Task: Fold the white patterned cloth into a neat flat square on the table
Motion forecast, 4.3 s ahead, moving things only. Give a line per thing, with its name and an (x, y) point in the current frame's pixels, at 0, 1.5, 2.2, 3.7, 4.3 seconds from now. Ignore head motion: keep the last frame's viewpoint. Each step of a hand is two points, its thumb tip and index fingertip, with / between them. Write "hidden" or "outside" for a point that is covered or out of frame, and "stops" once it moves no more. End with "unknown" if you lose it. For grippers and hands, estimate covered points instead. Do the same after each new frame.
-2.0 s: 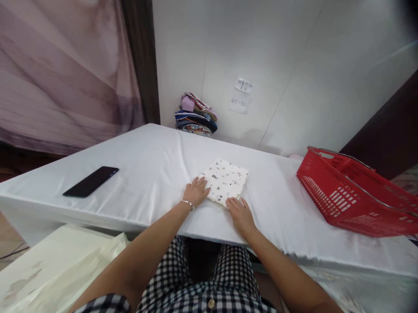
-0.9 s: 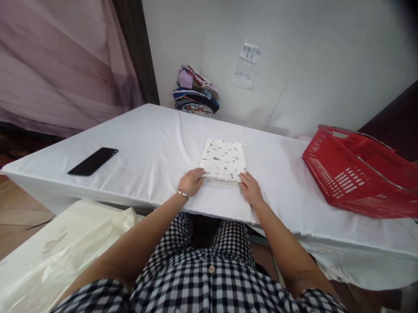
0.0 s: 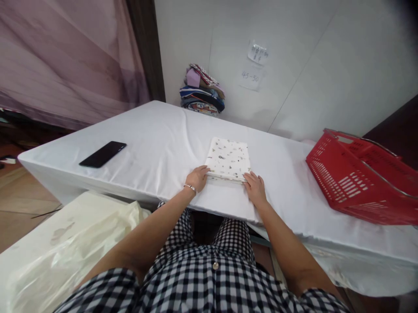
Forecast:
left hand: (205, 175)/(210, 170) (224, 178)/(225, 173) (223, 173)/(222, 173) (227, 176)/(229, 176) (229, 176)/(229, 178)
right hand: (246, 182)/(242, 176) (236, 180)/(235, 175) (236, 178)/(234, 174) (237, 176)/(233, 173) (239, 175)/(234, 171)

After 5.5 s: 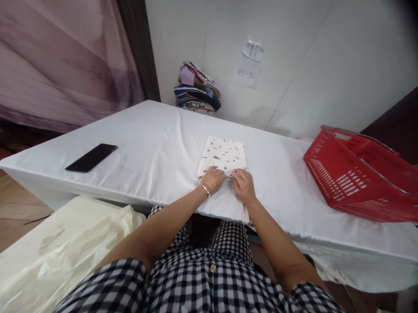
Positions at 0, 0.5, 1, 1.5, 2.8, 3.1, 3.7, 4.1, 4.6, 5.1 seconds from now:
white patterned cloth: (223, 158) (224, 158) (223, 159) (223, 158) (209, 158) (220, 162) stops
left hand: (224, 177)/(224, 180) (215, 178)/(219, 177) (208, 172)/(208, 175) (209, 170)/(201, 163) (188, 154)/(174, 147) (191, 156)/(186, 150) (198, 177)/(199, 173) (193, 178)/(199, 173) (190, 177)/(196, 172) (188, 178)/(197, 174)
right hand: (235, 180)/(230, 173) (235, 183)/(228, 176) (234, 182)/(231, 173) (236, 178)/(235, 173) (237, 155)/(237, 151) (248, 172)/(249, 168) (220, 175)/(217, 174) (219, 178)/(216, 175) stops

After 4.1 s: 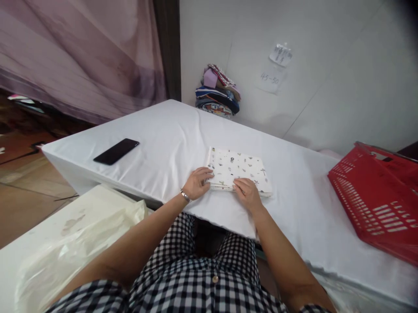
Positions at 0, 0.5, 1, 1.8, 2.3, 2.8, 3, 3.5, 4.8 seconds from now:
left hand: (208, 183)/(214, 178) (205, 182)/(212, 178) (203, 183)/(212, 179) (209, 181)/(212, 183) (217, 181)/(221, 180) (225, 181)/(227, 182) (226, 181)/(226, 182) (226, 181)/(227, 181) (231, 182)/(235, 181)
right hand: (235, 187)/(231, 183) (233, 188)/(232, 183) (234, 188)/(232, 182) (236, 185)/(232, 183) (236, 186)/(232, 183) (237, 185)/(233, 181) (236, 186)/(233, 181) (240, 183)/(236, 179) (243, 184)/(237, 180)

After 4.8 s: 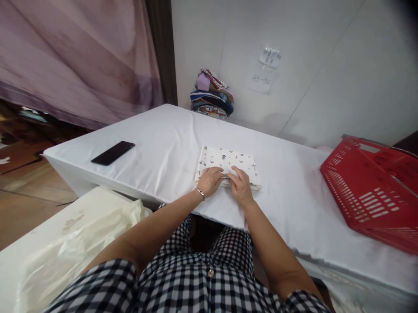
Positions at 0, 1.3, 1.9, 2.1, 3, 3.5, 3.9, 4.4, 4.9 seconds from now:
left hand: (222, 178)/(225, 177) (222, 179)/(224, 179) (222, 178)/(224, 178) (222, 178)/(224, 179) (223, 179)/(223, 181) (220, 181)/(221, 180) (218, 180)/(224, 178) (215, 181)/(220, 180) (198, 177)/(199, 179)
right hand: (233, 179)/(226, 175) (227, 181)/(227, 180) (240, 183)/(239, 183) (242, 183)/(239, 184) (242, 183)/(239, 183) (239, 185)/(237, 182) (239, 184)/(234, 181) (236, 184)/(233, 182) (235, 185)/(231, 182)

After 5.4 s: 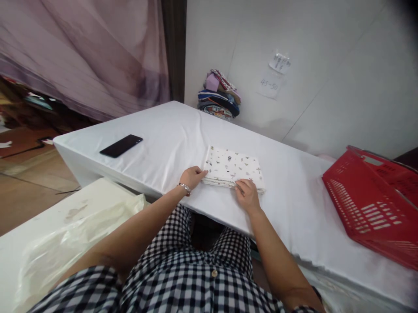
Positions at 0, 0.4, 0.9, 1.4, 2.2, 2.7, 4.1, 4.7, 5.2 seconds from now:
left hand: (206, 171)/(202, 177) (205, 176)/(201, 179) (205, 175)/(201, 172) (219, 188)/(222, 176) (220, 182)/(222, 174) (217, 177)/(220, 176) (222, 175)/(226, 174) (225, 177)/(227, 180) (224, 179)/(227, 182)
right hand: (237, 187)/(234, 183) (238, 186)/(235, 183) (259, 183)/(256, 185) (260, 183)/(258, 182) (243, 184)/(240, 180) (240, 185)/(237, 183) (235, 179)/(233, 181) (235, 180)/(232, 182) (236, 181)/(231, 179)

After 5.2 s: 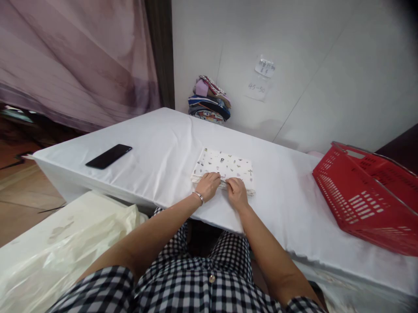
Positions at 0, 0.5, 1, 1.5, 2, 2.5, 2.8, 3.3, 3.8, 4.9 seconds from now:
left hand: (217, 183)/(221, 185) (219, 182)/(220, 182) (217, 184)/(219, 185) (201, 180)/(204, 181) (200, 181)/(202, 180) (203, 178)/(203, 180) (203, 176)/(202, 181) (200, 176)/(204, 177) (205, 179)/(207, 179) (202, 177)/(203, 180)
right hand: (229, 184)/(224, 182) (227, 185)/(223, 184) (223, 187)/(219, 183) (238, 189)/(234, 187) (244, 193)/(242, 189) stops

